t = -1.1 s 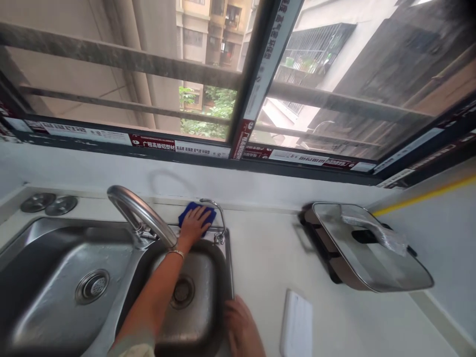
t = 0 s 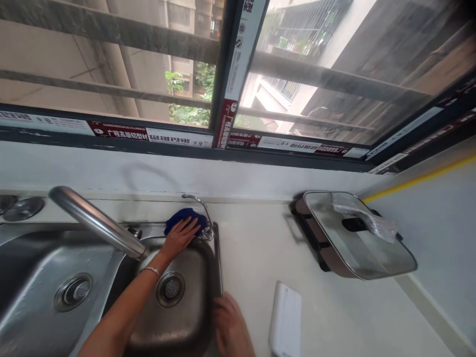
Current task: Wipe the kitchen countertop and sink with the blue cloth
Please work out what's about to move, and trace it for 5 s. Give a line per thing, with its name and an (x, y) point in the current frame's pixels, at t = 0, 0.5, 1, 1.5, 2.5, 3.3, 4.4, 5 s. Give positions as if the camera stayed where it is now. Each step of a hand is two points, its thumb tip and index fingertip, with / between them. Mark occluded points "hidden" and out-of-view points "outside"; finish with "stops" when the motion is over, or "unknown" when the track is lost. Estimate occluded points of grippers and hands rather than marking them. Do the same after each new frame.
blue cloth: (186, 222) (188, 224) (140, 236) (140, 244) (88, 317) (99, 239) (200, 269) (165, 340)
left hand: (191, 236)/(200, 226) (193, 238)/(201, 231) (145, 251)/(159, 238) (134, 260)/(146, 252) (103, 313)/(104, 306) (108, 234)/(105, 231) (199, 276)/(201, 262) (158, 346)/(171, 330)

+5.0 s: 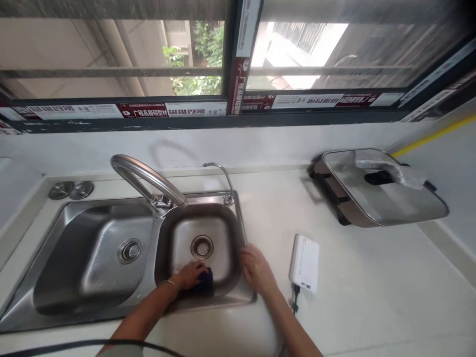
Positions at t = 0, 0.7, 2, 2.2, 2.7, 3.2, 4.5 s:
blue cloth: (203, 279) (187, 227) (240, 282) (246, 285) (183, 291) (205, 278) (181, 242)
left hand: (198, 284)/(206, 274) (188, 230)/(189, 221) (240, 287)/(240, 272) (242, 299)/(244, 279) (181, 298)/(184, 284) (202, 283)/(209, 274) (188, 246)/(187, 237)
right hand: (247, 264)/(238, 266) (247, 264)/(239, 264) (251, 260)/(242, 256) stops

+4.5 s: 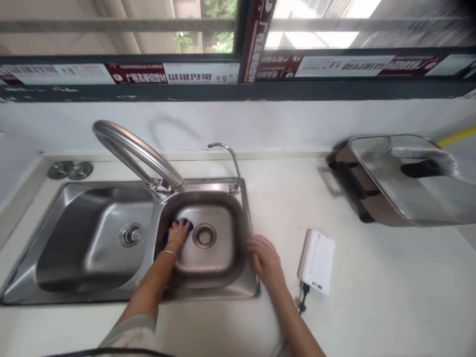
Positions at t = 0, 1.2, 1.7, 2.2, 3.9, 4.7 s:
blue cloth: (181, 229) (104, 324) outside (134, 333) (269, 201) (263, 208)
left hand: (188, 234)/(188, 225) (101, 349)/(103, 316) (9, 339)/outside outside/(132, 325) (83, 203)/(91, 200) (84, 172)/(83, 179)
right hand: (256, 251)/(246, 250) (254, 258)/(250, 254) (251, 258)/(246, 257) (253, 255)/(244, 256) (265, 209)/(268, 195) (259, 212)/(267, 201)

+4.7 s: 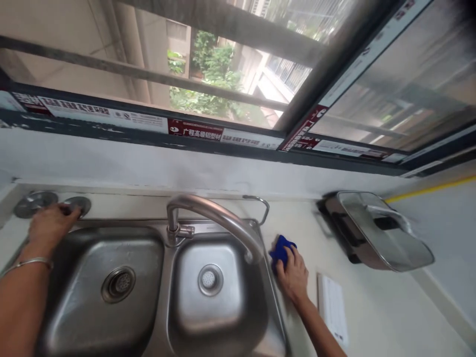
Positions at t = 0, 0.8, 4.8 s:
blue cloth: (282, 252) (282, 228) outside
round metal drain cover: (76, 206) (219, 279) hidden
left hand: (80, 206)/(72, 213) (218, 288)/(217, 280) outside
right hand: (280, 257)/(284, 245) (279, 236)/(284, 225) outside

